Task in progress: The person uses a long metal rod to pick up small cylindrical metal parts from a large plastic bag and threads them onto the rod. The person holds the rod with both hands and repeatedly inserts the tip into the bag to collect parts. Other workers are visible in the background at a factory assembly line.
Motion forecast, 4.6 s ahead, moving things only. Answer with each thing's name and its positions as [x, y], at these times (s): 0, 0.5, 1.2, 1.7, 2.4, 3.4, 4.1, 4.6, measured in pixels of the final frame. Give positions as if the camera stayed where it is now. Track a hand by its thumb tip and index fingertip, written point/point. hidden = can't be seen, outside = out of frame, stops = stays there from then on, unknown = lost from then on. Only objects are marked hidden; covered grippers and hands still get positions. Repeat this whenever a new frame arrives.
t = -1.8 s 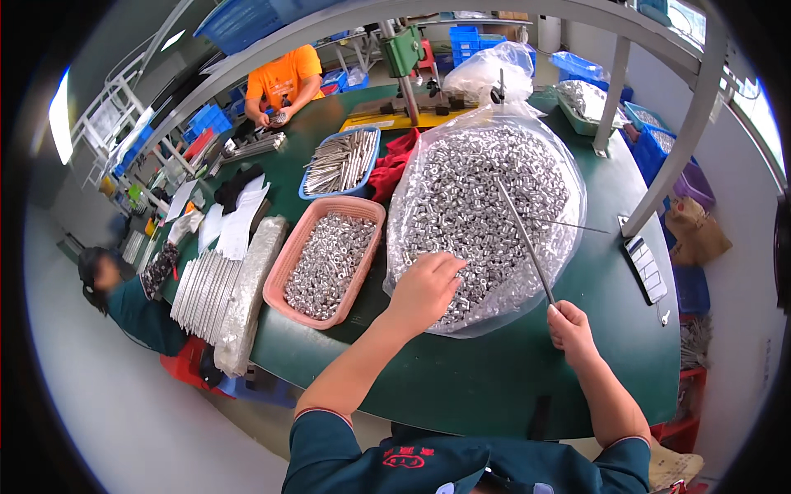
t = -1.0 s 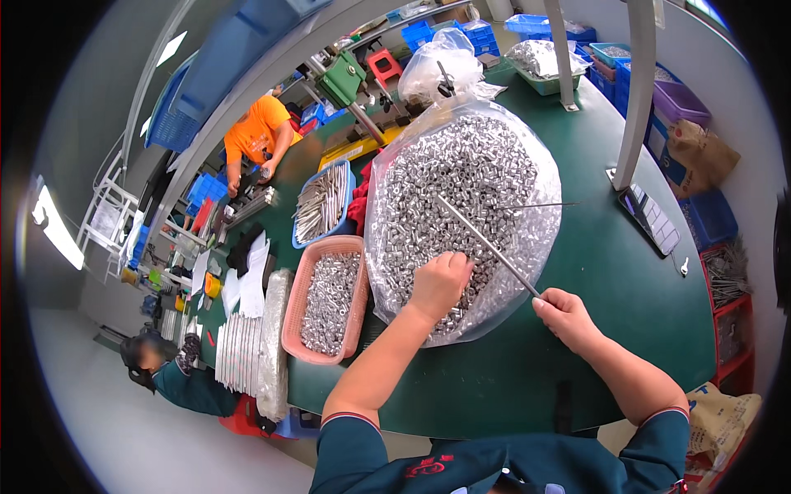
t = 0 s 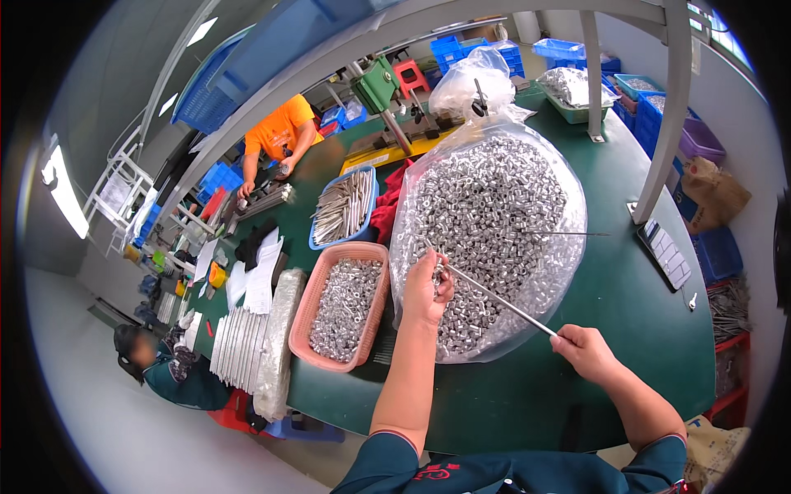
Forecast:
left hand: [428, 251]/[441, 260] [436, 255]/[445, 264] [429, 258]/[442, 266] [445, 261]/[449, 267] [435, 260]/[441, 267] [431, 259]/[442, 264] [435, 264]/[446, 266] [423, 257]/[441, 269]
right hand: [554, 340]/[560, 347] [558, 337]/[566, 335] [557, 341]/[562, 342] [565, 332]/[574, 331] [564, 335]/[572, 332] [552, 340]/[556, 343] stops

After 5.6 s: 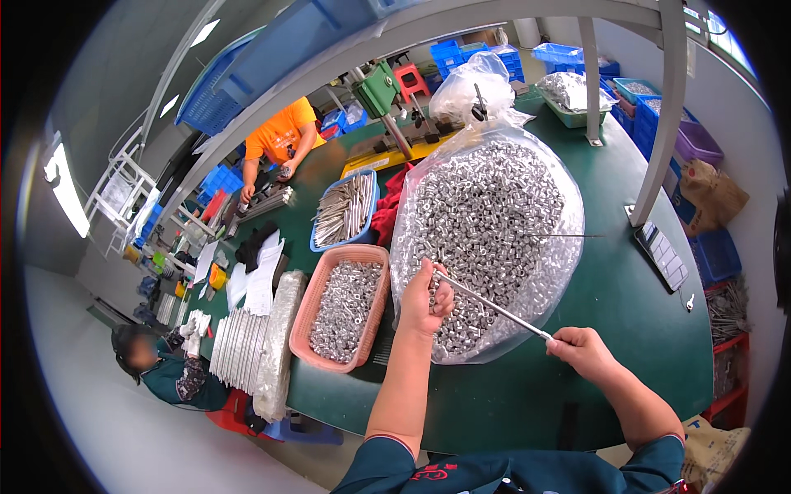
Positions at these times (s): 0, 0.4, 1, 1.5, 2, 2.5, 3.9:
long thin metal rod: [494, 306] [502, 310] [497, 310] [505, 303] [500, 311] [511, 308] [500, 314]
handful of small cylindrical metal parts: [434, 289] [437, 298] [437, 296] [432, 296] [428, 302] [433, 306] [432, 307]
left hand: [424, 259]/[443, 273] [439, 265]/[450, 283] [430, 262]/[450, 277] [434, 266]/[455, 281] [428, 266]/[462, 289] [440, 272]/[469, 297] [439, 268]/[461, 280]
right hand: [550, 345]/[550, 351] [561, 340]/[566, 338] [551, 343]/[554, 348] [562, 336]/[565, 337] [560, 338]/[565, 338] [572, 325]/[579, 321] [560, 341]/[564, 339]

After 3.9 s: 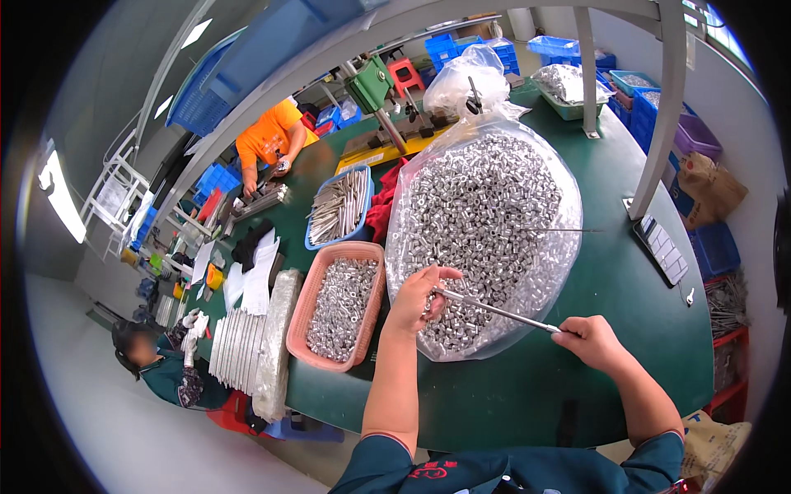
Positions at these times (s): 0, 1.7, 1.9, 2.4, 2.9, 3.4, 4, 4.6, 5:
long thin metal rod: [498, 310] [502, 305] [496, 301] [496, 303] [504, 287] [507, 280] [495, 298] [498, 309] [495, 302]
handful of small cylindrical metal parts: [429, 304] [435, 299] [431, 293] [433, 290] [436, 286] [438, 261] [431, 280] stops
left hand: [435, 264]/[458, 276] [439, 263]/[461, 261] [427, 261]/[458, 256] [423, 263]/[449, 263] [422, 252]/[454, 263] [424, 249]/[437, 245] [421, 261]/[433, 257] [435, 260]/[447, 264] [430, 253]/[443, 255]
right hand: [559, 337]/[563, 335] [555, 335]/[561, 337] [553, 336]/[557, 337] [548, 338]/[552, 347] stops

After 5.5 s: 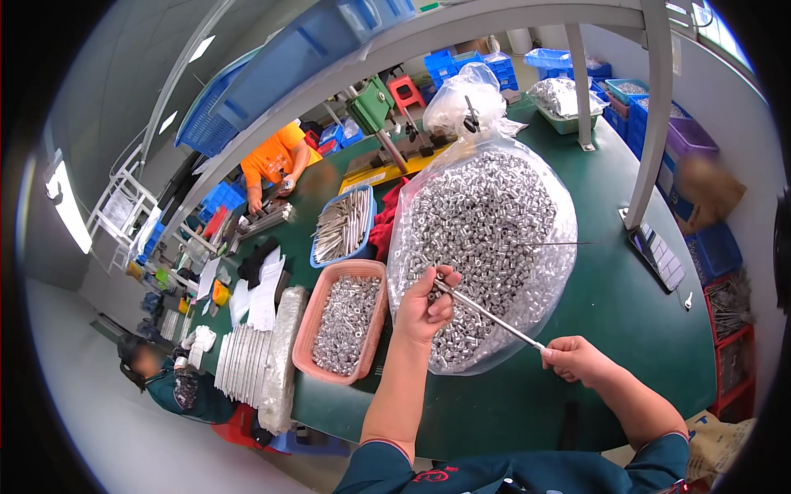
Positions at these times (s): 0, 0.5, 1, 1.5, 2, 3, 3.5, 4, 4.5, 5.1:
handful of small cylindrical metal parts: [434, 294] [428, 301] [425, 308] [426, 301] stops
left hand: [427, 269]/[445, 270] [430, 275]/[445, 281] [435, 281]/[448, 287] [427, 277]/[446, 280] [426, 277]/[444, 281] [422, 276]/[443, 272] [428, 277]/[449, 272] [434, 278]/[452, 273] [422, 275]/[445, 266] [422, 282]/[438, 281]
right hand: [545, 352]/[549, 366] [549, 349]/[553, 359] [552, 346]/[559, 350] [542, 353]/[546, 363] [545, 350]/[550, 357] [544, 353]/[548, 361] [541, 356]/[545, 366] [548, 350]/[553, 355] [540, 354]/[544, 370] [541, 356]/[547, 374]

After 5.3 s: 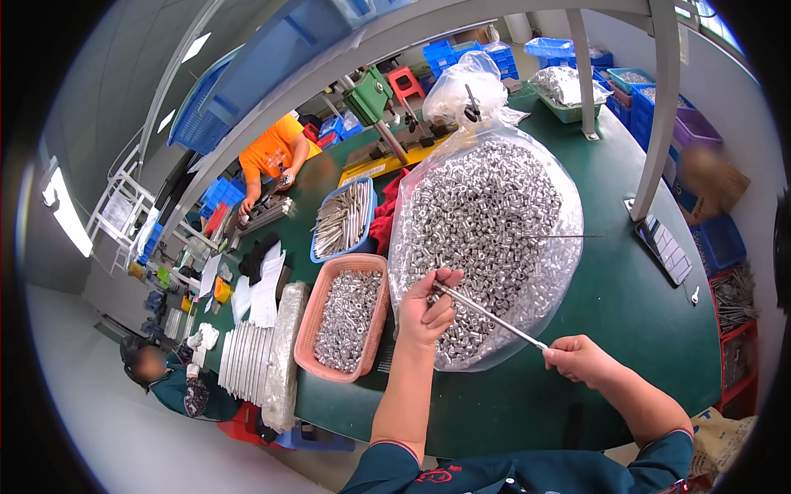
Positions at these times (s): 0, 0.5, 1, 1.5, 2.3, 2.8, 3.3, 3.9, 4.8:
left hand: [424, 274]/[444, 273] [423, 269]/[447, 268] [423, 267]/[449, 269] [406, 278]/[417, 270] [430, 279]/[427, 263] [434, 277]/[434, 263] [429, 276]/[430, 263] [437, 278]/[438, 262] [433, 286]/[434, 257]

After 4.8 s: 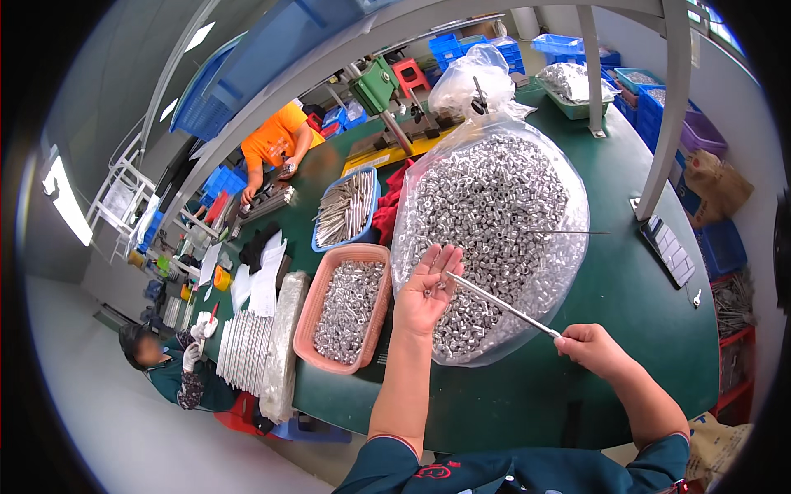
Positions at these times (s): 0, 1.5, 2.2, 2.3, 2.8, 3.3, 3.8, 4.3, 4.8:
handful of small cylindrical metal parts: [434, 288] [451, 291] [454, 292] [442, 289] [439, 294] [446, 296] [444, 285] hidden hidden
left hand: [436, 278]/[438, 248] [443, 265]/[453, 262] [439, 263]/[464, 258] [436, 266]/[453, 252] [435, 266]/[447, 250] [431, 264]/[445, 251] [432, 267]/[442, 252] [428, 264]/[445, 249] [430, 264]/[445, 246]

